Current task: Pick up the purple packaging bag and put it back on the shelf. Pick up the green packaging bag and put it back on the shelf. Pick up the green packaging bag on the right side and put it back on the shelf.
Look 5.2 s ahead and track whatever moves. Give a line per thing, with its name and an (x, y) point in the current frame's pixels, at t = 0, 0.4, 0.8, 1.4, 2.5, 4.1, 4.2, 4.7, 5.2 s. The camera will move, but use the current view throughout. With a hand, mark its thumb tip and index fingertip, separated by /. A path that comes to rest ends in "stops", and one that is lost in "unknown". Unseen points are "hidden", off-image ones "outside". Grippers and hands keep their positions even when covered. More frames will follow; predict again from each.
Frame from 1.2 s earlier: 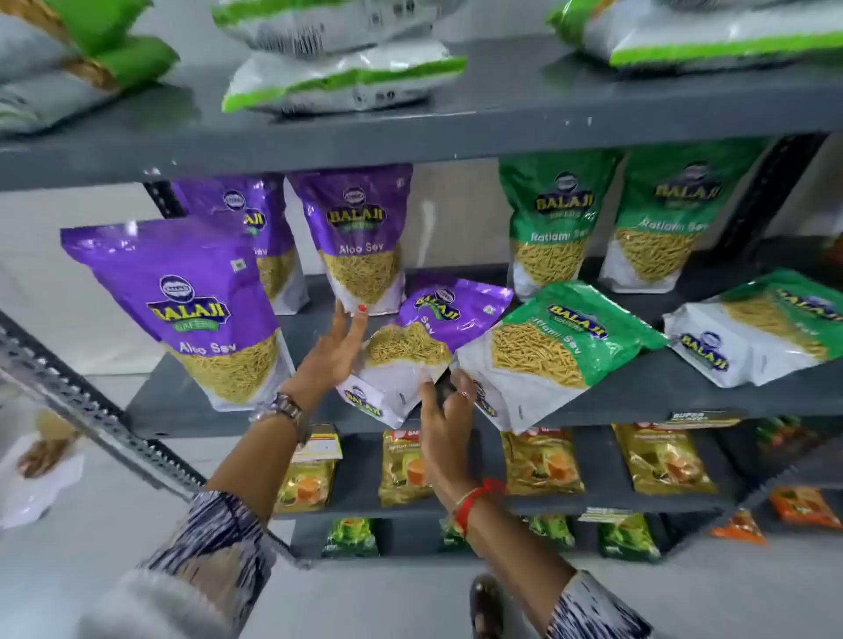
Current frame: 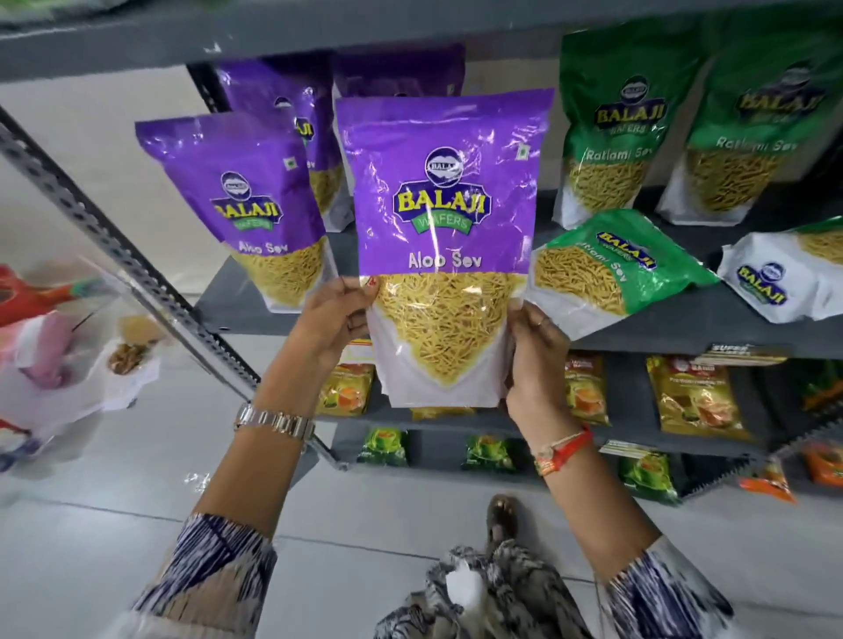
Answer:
purple Balaji Aloo Sev bag: (443, 248) (424, 227) (399, 222) (394, 231) stops
green Balaji Ratlami Sev bag: (606, 274) (606, 274) (606, 274) (598, 275) (640, 247) (606, 194) stops
green Balaji Ratlami Sev bag: (794, 270) (794, 270) (794, 270) (794, 270) (794, 270) outside outside outside outside
left hand: (374, 289)/(367, 294) (367, 263)/(359, 261) (355, 252)/(347, 241) (529, 247)/(523, 233) (537, 264)/(557, 259) (829, 228)/(788, 238) (795, 240)/(784, 243) (737, 299)/(751, 295) (733, 265)/(725, 258)
right hand: (507, 304)/(493, 305) (479, 267)/(467, 266) (458, 250)/(449, 250) (606, 307)/(612, 314) (725, 274)/(709, 268) outside outside outside outside

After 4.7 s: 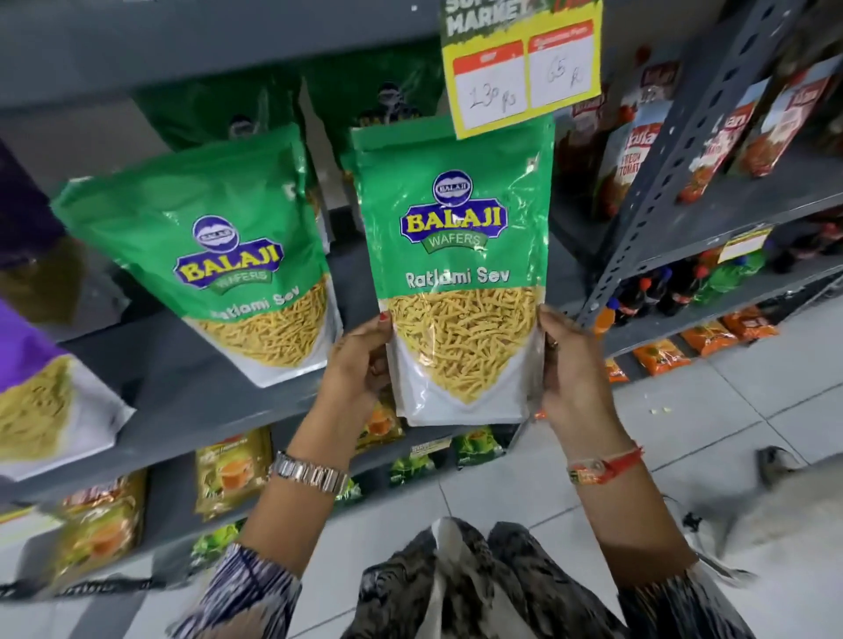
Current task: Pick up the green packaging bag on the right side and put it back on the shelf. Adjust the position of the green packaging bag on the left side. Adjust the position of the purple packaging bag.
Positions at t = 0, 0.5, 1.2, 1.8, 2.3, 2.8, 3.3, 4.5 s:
green Balaji Ratlami Sev bag: (230, 264) (230, 264) (230, 264) (230, 264) (247, 265) (283, 258) (300, 253) (300, 253)
green Balaji Ratlami Sev bag: (458, 270) (444, 231) (453, 220) stops
left hand: (392, 331)/(395, 328) (386, 296)/(386, 285) (404, 264)/(413, 256) (270, 346)/(281, 336) (212, 309)/(222, 301) (245, 309)/(247, 297) (33, 446)/(34, 436) outside
right hand: (532, 316)/(527, 310) (505, 268)/(491, 263) (506, 244)/(490, 244) (458, 312)/(452, 307) (304, 312)/(315, 293) (330, 300)/(348, 284) (178, 392)/(186, 381) outside

